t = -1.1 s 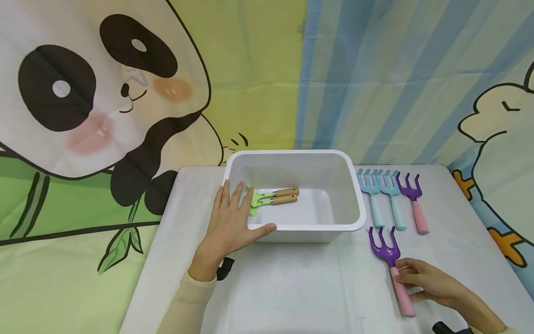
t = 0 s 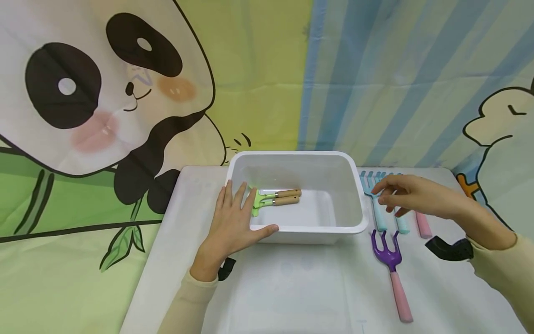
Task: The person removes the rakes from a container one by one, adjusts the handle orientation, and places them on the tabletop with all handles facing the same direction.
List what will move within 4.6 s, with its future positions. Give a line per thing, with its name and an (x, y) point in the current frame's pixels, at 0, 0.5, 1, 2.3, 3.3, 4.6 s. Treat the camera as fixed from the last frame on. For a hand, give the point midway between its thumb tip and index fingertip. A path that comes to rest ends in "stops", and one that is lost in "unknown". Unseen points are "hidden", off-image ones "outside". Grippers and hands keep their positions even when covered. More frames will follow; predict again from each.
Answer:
right hand: (376, 199) (314, 176) (276, 180) (273, 195) (277, 202) (284, 202)

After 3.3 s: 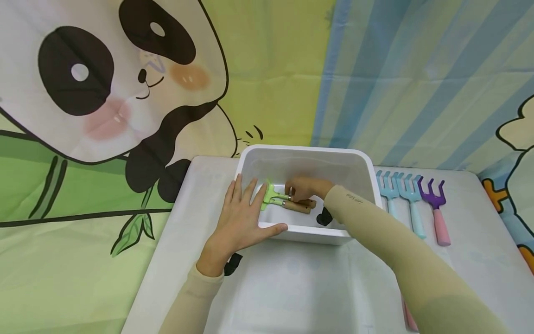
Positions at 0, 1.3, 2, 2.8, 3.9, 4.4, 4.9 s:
green rake with wooden handle: (289, 198) (294, 195) (321, 186) (405, 217) (452, 285) (456, 293) (458, 297)
right hand: (287, 198) (295, 199) (319, 187) (393, 210) (437, 277) (437, 282) (435, 282)

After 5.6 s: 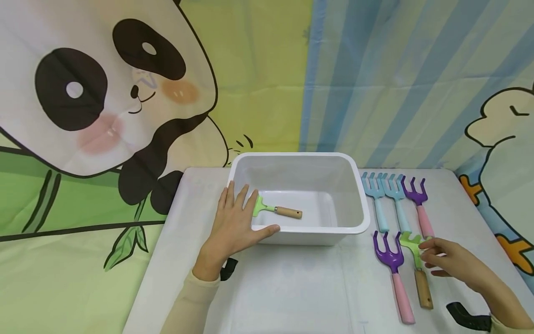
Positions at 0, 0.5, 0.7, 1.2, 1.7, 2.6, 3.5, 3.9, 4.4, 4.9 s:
right hand: (419, 253) (393, 215) (378, 201) (312, 173) (273, 175) (273, 202) (275, 205) (275, 212) (277, 217) (282, 216)

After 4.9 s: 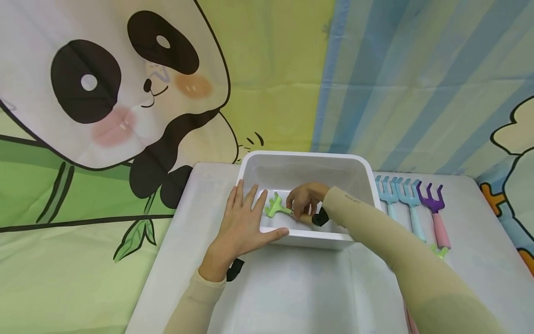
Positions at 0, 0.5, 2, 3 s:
green rake with wooden handle: (293, 213) (301, 204) (418, 224) (476, 278)
right hand: (291, 217) (299, 208) (415, 222) (471, 278)

